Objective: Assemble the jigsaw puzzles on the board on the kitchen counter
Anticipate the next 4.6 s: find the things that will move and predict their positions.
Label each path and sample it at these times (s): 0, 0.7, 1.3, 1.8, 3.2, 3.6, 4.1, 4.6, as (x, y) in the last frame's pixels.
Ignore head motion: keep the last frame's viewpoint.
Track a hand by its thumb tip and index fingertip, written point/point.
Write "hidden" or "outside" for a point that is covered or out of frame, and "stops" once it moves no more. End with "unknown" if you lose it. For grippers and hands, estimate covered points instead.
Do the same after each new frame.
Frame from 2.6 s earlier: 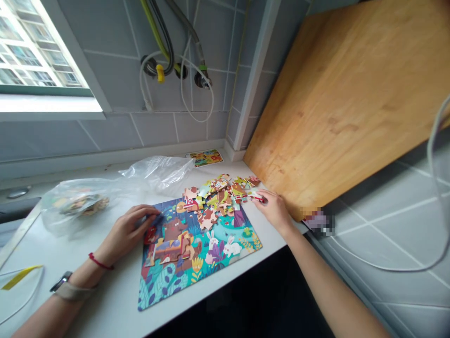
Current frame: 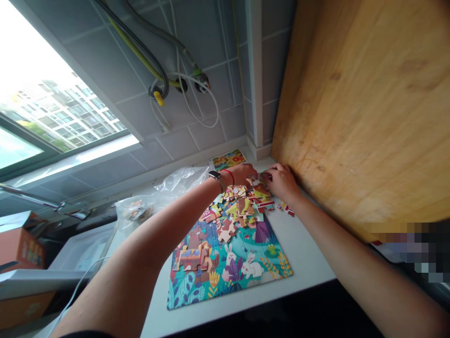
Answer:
yellow-green and cream puzzle piece: (255, 179) (244, 165) (196, 218) (197, 241) (188, 277) stops
left hand: (249, 186)/(256, 181) (243, 164)/(240, 159) (189, 223)/(191, 221) (188, 234)/(196, 228) (194, 248)/(191, 241) (193, 247)/(191, 241) (190, 260)/(193, 240) (191, 259)/(193, 239)
right hand: (264, 175)/(262, 175) (263, 172)/(261, 169) (202, 228)/(188, 213) (197, 242)/(194, 229) (197, 281)/(187, 270) (199, 280)/(188, 271) stops

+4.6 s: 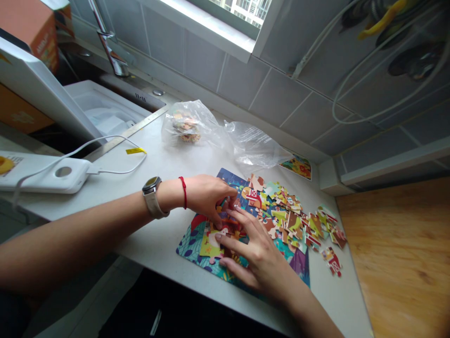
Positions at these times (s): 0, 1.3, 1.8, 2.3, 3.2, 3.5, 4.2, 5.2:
green and brown puzzle piece: hidden hidden hidden hidden (327, 220) (329, 224) (253, 242) (233, 249)
left hand: (220, 226)/(231, 208) (236, 188)/(229, 188) (235, 188)/(228, 188) (234, 188)/(229, 187) stops
right hand: (223, 258)/(215, 238) (417, 227)/(371, 212) outside/(390, 222) (334, 202)/(340, 205) (337, 228)/(319, 215) (337, 228)/(335, 232) (260, 241)/(259, 232) (237, 246)/(240, 241)

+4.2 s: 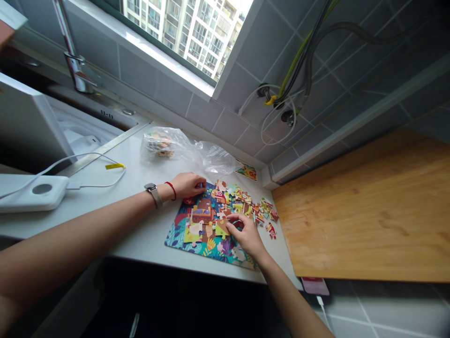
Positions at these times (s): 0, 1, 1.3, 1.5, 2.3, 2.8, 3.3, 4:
green and brown puzzle piece: (222, 227) (209, 235) (208, 235) (207, 235) (204, 233) (215, 224) stops
left hand: (206, 190)/(203, 190) (206, 190)/(202, 190) (206, 190)/(202, 189) (206, 190)/(202, 189) (206, 190)/(203, 189) (206, 190)/(201, 189) (207, 191)/(200, 191) (207, 231)/(222, 200)
right hand: (226, 224)/(225, 219) (212, 230)/(213, 227) (211, 230)/(212, 228) (209, 230)/(211, 228) (208, 228)/(206, 226) unknown

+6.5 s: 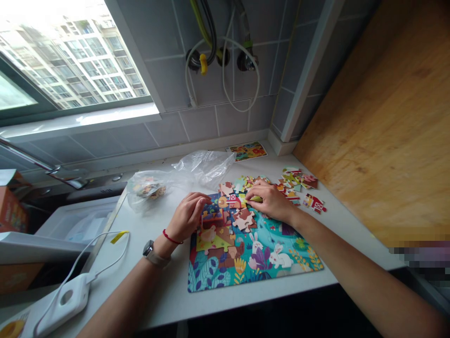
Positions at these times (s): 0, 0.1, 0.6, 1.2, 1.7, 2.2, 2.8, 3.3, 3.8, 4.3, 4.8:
red and yellow puzzle piece with window: (233, 200) (233, 200) (249, 184) stops
brown and lime striped puzzle piece: hidden hidden hidden hidden (267, 197) (267, 197) (267, 197) (269, 195) (275, 183) hidden hidden
left hand: (205, 199)/(212, 206) (205, 200)/(212, 207) (208, 202)/(214, 207) (213, 207)/(215, 209) stops
right hand: (248, 200)/(246, 202) (248, 200)/(246, 202) (289, 156)/(288, 156) (326, 151)/(315, 151) (277, 167)/(275, 172) (270, 169)/(271, 174) (273, 187)/(277, 181) (264, 207)/(260, 187) (271, 191)/(268, 173) (259, 200)/(255, 174) (261, 189)/(258, 175)

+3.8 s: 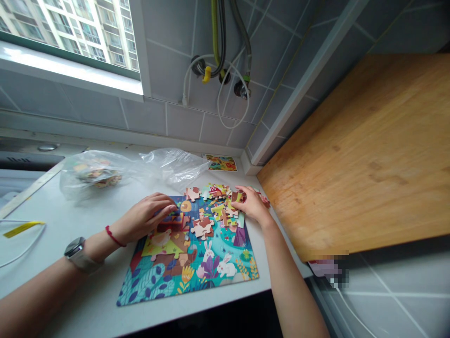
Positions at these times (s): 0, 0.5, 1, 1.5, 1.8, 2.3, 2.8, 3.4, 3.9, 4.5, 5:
red barn puzzle piece with white crossed window: (264, 221) (264, 221) (264, 221) (264, 221) (264, 221) (264, 221) (264, 221) (264, 221) (264, 221) (265, 217) (206, 210)
right hand: (233, 204)/(234, 187) (221, 210)/(224, 186) (225, 200)/(226, 187) (212, 204)/(213, 187) (215, 203)/(213, 192) (215, 203)/(214, 189) (264, 178)/(259, 176) (267, 177)/(259, 180) (261, 199)/(259, 199) (262, 225)/(262, 210) (205, 214)/(208, 204)

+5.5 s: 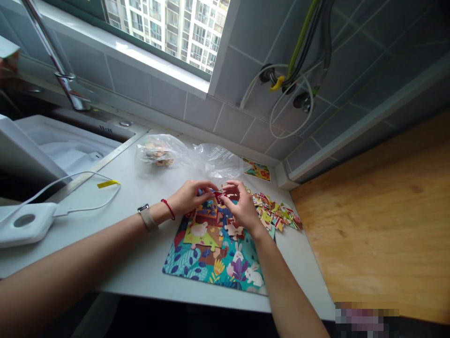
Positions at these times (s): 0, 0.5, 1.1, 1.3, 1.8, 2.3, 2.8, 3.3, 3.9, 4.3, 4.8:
red barn puzzle piece with white crossed window: (219, 194) (221, 197) (220, 198) (220, 197) (220, 196) (221, 197) (220, 196) (208, 193) (203, 194) (203, 194) (207, 197)
left hand: (213, 194)/(217, 192) (216, 199)/(220, 190) (218, 204)/(220, 197) (217, 204)/(219, 196) (216, 200)/(217, 197) (217, 197)/(216, 196) (216, 195)/(214, 195) (206, 191)/(200, 192) (202, 197)/(196, 195) (202, 197)/(195, 195) (206, 203)/(201, 197)
right hand: (220, 197)/(224, 184) (222, 195)/(219, 193) (220, 196)/(219, 192) (220, 197)/(220, 193) (220, 197)/(220, 194) (223, 192)/(223, 190) (216, 212)/(224, 212) (216, 213)/(220, 208) (215, 215)/(213, 208) (215, 216)/(214, 208) (215, 225)/(219, 215)

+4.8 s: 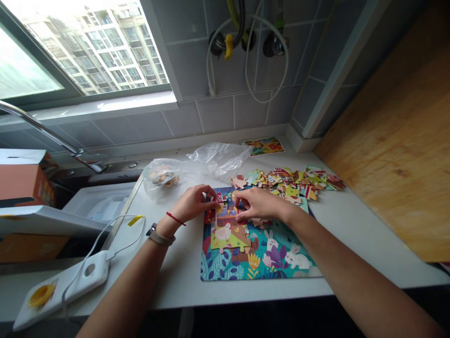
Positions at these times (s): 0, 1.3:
red barn puzzle piece with white crossed window: (218, 198) (213, 206)
left hand: (220, 204)/(214, 199) (211, 181)/(212, 197)
right hand: (237, 220)/(237, 210) (232, 231)/(232, 219)

